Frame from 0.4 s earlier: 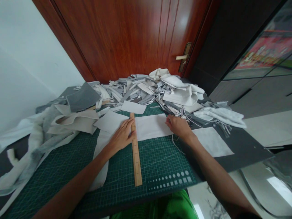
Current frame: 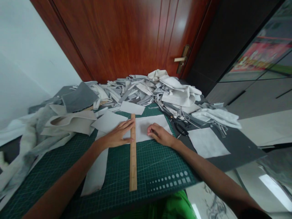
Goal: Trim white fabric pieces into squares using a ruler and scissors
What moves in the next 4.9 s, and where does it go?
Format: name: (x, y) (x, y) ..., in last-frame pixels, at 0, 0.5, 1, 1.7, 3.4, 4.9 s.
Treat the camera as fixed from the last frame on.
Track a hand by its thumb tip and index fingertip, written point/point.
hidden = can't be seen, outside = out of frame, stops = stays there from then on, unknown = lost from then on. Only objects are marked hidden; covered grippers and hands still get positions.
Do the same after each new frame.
left hand: (134, 141)/(136, 123) (137, 142)/(138, 123) (136, 138)/(137, 123) (136, 139)/(135, 124) (134, 134)/(136, 124) (135, 136)/(134, 126)
right hand: (148, 133)/(149, 134) (153, 130)/(153, 130) (148, 128)/(150, 131) (134, 120)/(137, 118) (136, 134)/(139, 133) (134, 127)/(136, 122)

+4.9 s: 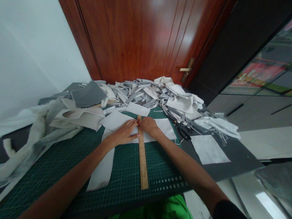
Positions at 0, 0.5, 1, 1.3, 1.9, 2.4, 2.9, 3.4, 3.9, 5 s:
wooden ruler: (142, 151) (142, 151) (142, 151) (143, 151) (138, 153) (125, 151) (125, 151) (125, 152) (125, 152) (133, 162)
black scissors: (179, 127) (179, 127) (179, 127) (179, 127) (179, 127) (181, 127) (184, 127) (200, 129) (175, 168) (162, 168)
long light grey fabric strip: (103, 162) (103, 162) (103, 162) (103, 162) (103, 162) (103, 162) (103, 162) (103, 162) (103, 162) (112, 176)
left hand: (140, 136)/(140, 126) (140, 136)/(140, 126) (140, 135)/(140, 126) (142, 135)/(141, 123) (139, 137)/(141, 126) (131, 133)/(135, 126) (131, 133)/(136, 126) (138, 139)/(139, 136) (139, 141)/(137, 143) (146, 147)/(143, 147)

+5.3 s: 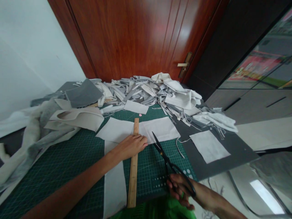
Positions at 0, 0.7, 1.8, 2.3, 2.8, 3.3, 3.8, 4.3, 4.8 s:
black scissors: (166, 159) (162, 159) (163, 159) (162, 158) (161, 156) stops
right hand: (172, 174)/(171, 190) (166, 168)/(165, 184) (163, 167)/(168, 183) (163, 166)/(168, 183) (163, 167)/(167, 184) (163, 167)/(168, 185) (163, 167)/(169, 186) (161, 167)/(171, 188) (161, 167)/(171, 188)

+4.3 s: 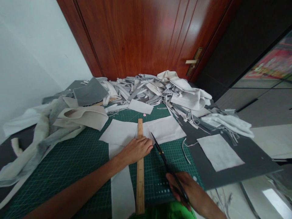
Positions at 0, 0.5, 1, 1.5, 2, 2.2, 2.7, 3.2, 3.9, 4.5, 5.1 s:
wooden ruler: (141, 164) (141, 164) (140, 164) (141, 167) (143, 168) stops
black scissors: (165, 160) (164, 160) (164, 160) (164, 156) (163, 154) (163, 155) (162, 155) (161, 155) (163, 154) (165, 149) (160, 144)
left hand: (151, 146)/(149, 147) (151, 146)/(149, 147) (152, 147)/(149, 147) (153, 149)/(151, 149) (154, 150)/(153, 151) stops
right hand: (165, 172)/(175, 194) (164, 172)/(176, 195) (166, 170)/(171, 190) (167, 163)/(169, 183) (163, 159)/(166, 178) (162, 160)/(166, 179) (162, 160)/(165, 178) (160, 159)/(162, 178) (164, 160)/(169, 177) (167, 153)/(170, 171) (160, 147)/(164, 163)

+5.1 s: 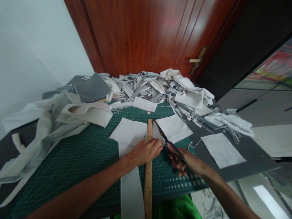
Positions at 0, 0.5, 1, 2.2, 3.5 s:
wooden ruler: (149, 167) (149, 167) (147, 165) (112, 137) (112, 137)
black scissors: (167, 141) (167, 143) (176, 137) hidden (184, 118)
wide white fabric strip: (147, 133) (137, 133) (133, 133) (108, 120) (108, 120)
white fabric square: hidden (178, 130) (178, 130) (190, 129) (166, 136)
left hand: (161, 147)/(158, 149) (161, 147)/(158, 148) (157, 143)/(155, 143) (170, 126)/(161, 125) (150, 126)/(151, 115)
right hand: (167, 144)/(170, 160) (165, 146)/(171, 159) (175, 144)/(177, 156) unknown

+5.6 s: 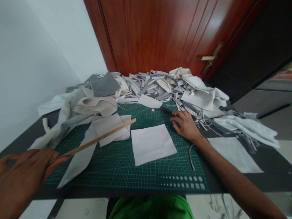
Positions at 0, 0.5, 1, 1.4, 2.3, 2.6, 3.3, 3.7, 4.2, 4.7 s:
wooden ruler: hidden (138, 132) (140, 132) (142, 131) (145, 129) (145, 128) (145, 130) (145, 130) (145, 129) (148, 128)
wide white fabric strip: (113, 128) (113, 128) (116, 120) (108, 120) (106, 122) stops
long light grey fabric strip: (82, 155) (82, 155) (91, 145) (82, 141) (82, 138) stops
right hand: (173, 121)/(171, 121) (165, 129)/(160, 122) (165, 127)/(159, 123) (165, 126)/(160, 122) (166, 127)/(162, 123) (167, 125)/(162, 122) (168, 126)/(163, 124) (167, 127)/(163, 125) (165, 126)/(163, 126) (157, 111)/(154, 112)

